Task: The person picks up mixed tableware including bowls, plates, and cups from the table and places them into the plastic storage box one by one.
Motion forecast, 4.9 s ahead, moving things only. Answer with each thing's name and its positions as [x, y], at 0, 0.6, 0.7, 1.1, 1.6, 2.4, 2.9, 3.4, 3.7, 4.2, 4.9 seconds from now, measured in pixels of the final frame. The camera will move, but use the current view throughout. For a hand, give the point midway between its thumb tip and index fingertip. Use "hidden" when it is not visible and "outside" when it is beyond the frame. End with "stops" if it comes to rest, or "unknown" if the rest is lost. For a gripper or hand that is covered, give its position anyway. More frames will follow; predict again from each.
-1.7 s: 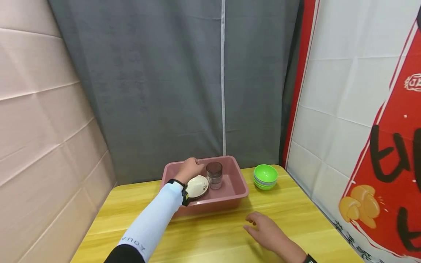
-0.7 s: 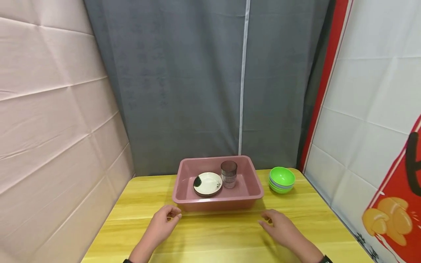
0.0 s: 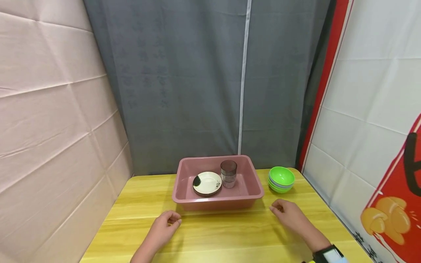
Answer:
green plastic bowl: [282, 176] [282, 176] [281, 176] [281, 176] [281, 176] [281, 176] [283, 172] [272, 180] [256, 186] [232, 200] [220, 208]
left hand: [180, 222] [179, 226] [179, 226] [178, 227] [178, 228] [178, 229] [177, 228] [180, 221] [187, 215] [202, 205] [208, 206]
right hand: [272, 209] [298, 178] [297, 178] [295, 180] [296, 179] [296, 177] [298, 173] [284, 178] [267, 183] [242, 195] [229, 203]

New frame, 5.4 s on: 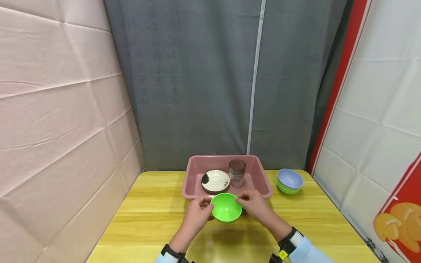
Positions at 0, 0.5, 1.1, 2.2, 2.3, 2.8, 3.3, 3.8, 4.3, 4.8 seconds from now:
green plastic bowl: [226, 207] [226, 208] [222, 208] [213, 177] [214, 174] [214, 171] [215, 171] [216, 176] stops
left hand: [215, 205] [214, 206] [210, 204] [202, 173] [203, 171] [204, 172] [204, 174] [206, 179] [205, 177] [204, 175]
right hand: [235, 203] [235, 204] [236, 203] [250, 223] [251, 224] [255, 225] [258, 226] [261, 227] stops

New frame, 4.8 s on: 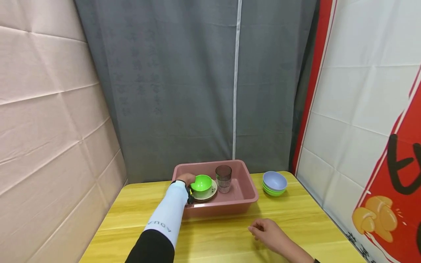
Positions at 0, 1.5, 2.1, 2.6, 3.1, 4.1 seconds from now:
left hand: [191, 183] [176, 218] [173, 230] [175, 232] [175, 235] [173, 239]
right hand: [250, 233] [247, 225] [250, 224] [269, 209] [290, 187] [289, 185]

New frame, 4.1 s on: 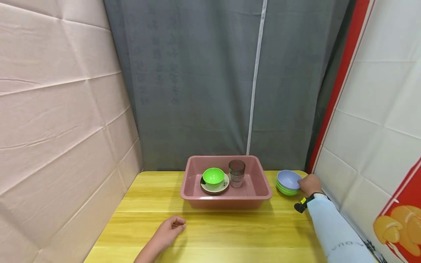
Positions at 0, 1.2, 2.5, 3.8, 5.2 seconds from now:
blue plastic bowl: [289, 180] [292, 179] [246, 205] [226, 218] [215, 213]
left hand: [184, 227] [184, 225] [201, 217] [215, 217] [202, 207]
right hand: [304, 185] [306, 180] [257, 201] [237, 214] [252, 219]

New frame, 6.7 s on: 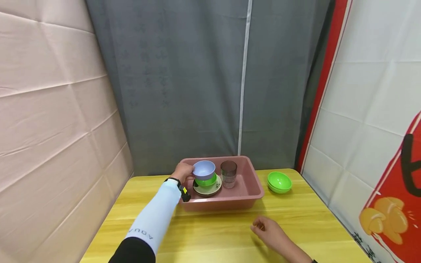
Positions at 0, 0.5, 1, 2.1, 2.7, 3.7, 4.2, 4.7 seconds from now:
left hand: [192, 170] [195, 173] [195, 174] [193, 179] [196, 172] [180, 222] [181, 226] [181, 228]
right hand: [252, 229] [255, 229] [256, 231] [258, 233] [257, 230] [256, 223] [261, 221] [287, 193]

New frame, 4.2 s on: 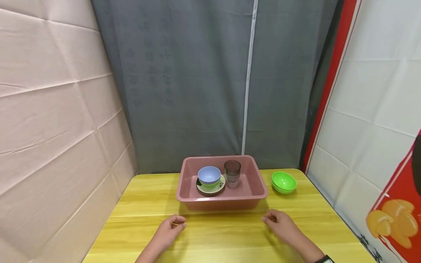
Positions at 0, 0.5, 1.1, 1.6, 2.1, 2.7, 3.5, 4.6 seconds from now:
green plastic bowl: [284, 181] [284, 181] [282, 180] [283, 180] [282, 180] [286, 175] [267, 188] [221, 219]
left hand: [185, 224] [185, 226] [184, 229] [183, 231] [183, 231] [182, 229] [184, 226] [200, 222]
right hand: [264, 221] [291, 194] [297, 186] [297, 184] [297, 183] [300, 176] [279, 187] [232, 214]

